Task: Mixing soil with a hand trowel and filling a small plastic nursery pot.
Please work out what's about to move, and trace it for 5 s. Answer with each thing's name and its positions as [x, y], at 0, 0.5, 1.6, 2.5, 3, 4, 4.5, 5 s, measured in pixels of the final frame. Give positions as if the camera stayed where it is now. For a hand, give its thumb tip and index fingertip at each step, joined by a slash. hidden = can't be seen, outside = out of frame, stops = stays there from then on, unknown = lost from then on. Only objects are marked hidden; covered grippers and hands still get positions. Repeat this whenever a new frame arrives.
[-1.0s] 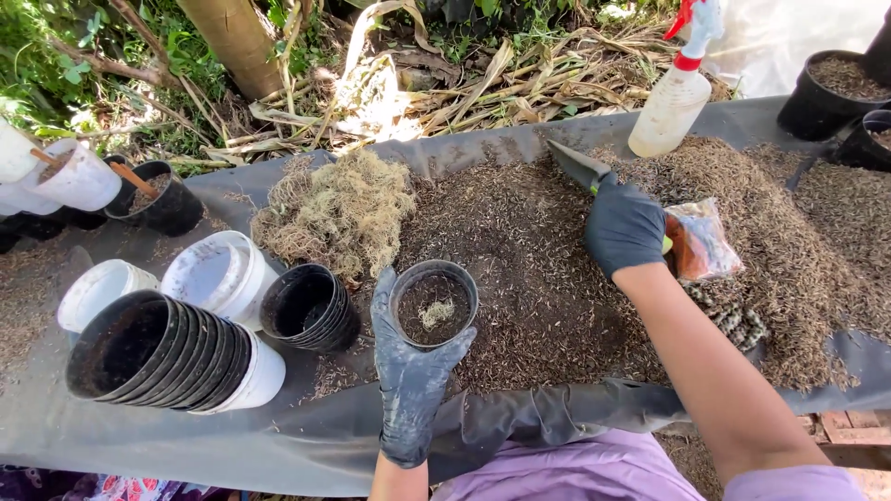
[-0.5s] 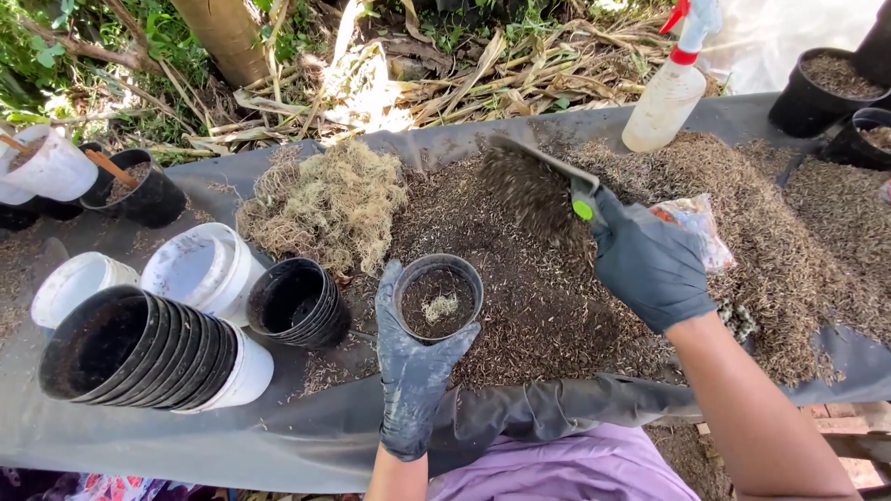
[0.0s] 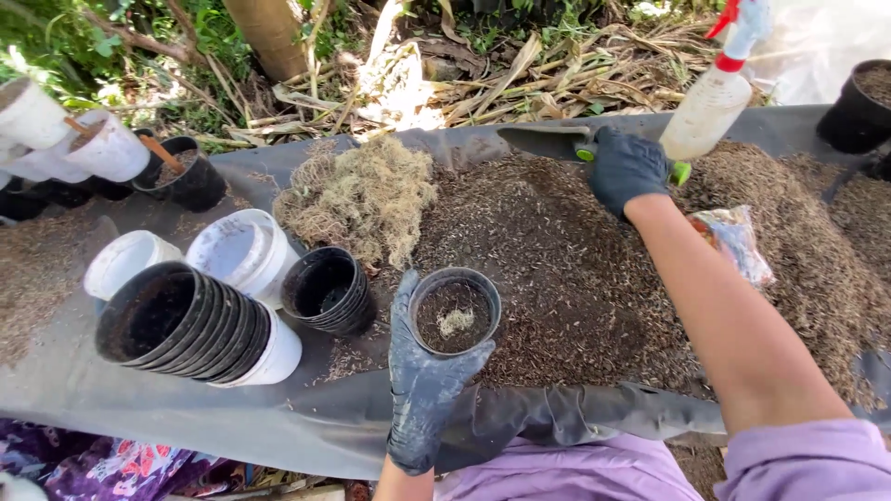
metal hand trowel with green handle: [578, 146] [566, 163] [621, 370] [602, 250] [549, 375] [625, 229] [652, 263] [716, 349]
small black nursery pot with soil and moss: [454, 313] [457, 326] [423, 296] [424, 300] [425, 295] [435, 311] [437, 316] [459, 314]
left hand: [493, 343]/[406, 278] [493, 355]/[409, 290] [461, 321]/[384, 265] [464, 327]/[379, 270] [464, 321]/[379, 264] [475, 338]/[393, 280] [476, 345]/[395, 284] [495, 344]/[418, 280]
right hand: [599, 159]/[604, 154] [578, 163]/[561, 170] [653, 385]/[628, 340] [632, 254]/[616, 238] [578, 398]/[565, 354] [627, 254]/[640, 263] [649, 306]/[652, 302] [712, 405]/[714, 366]

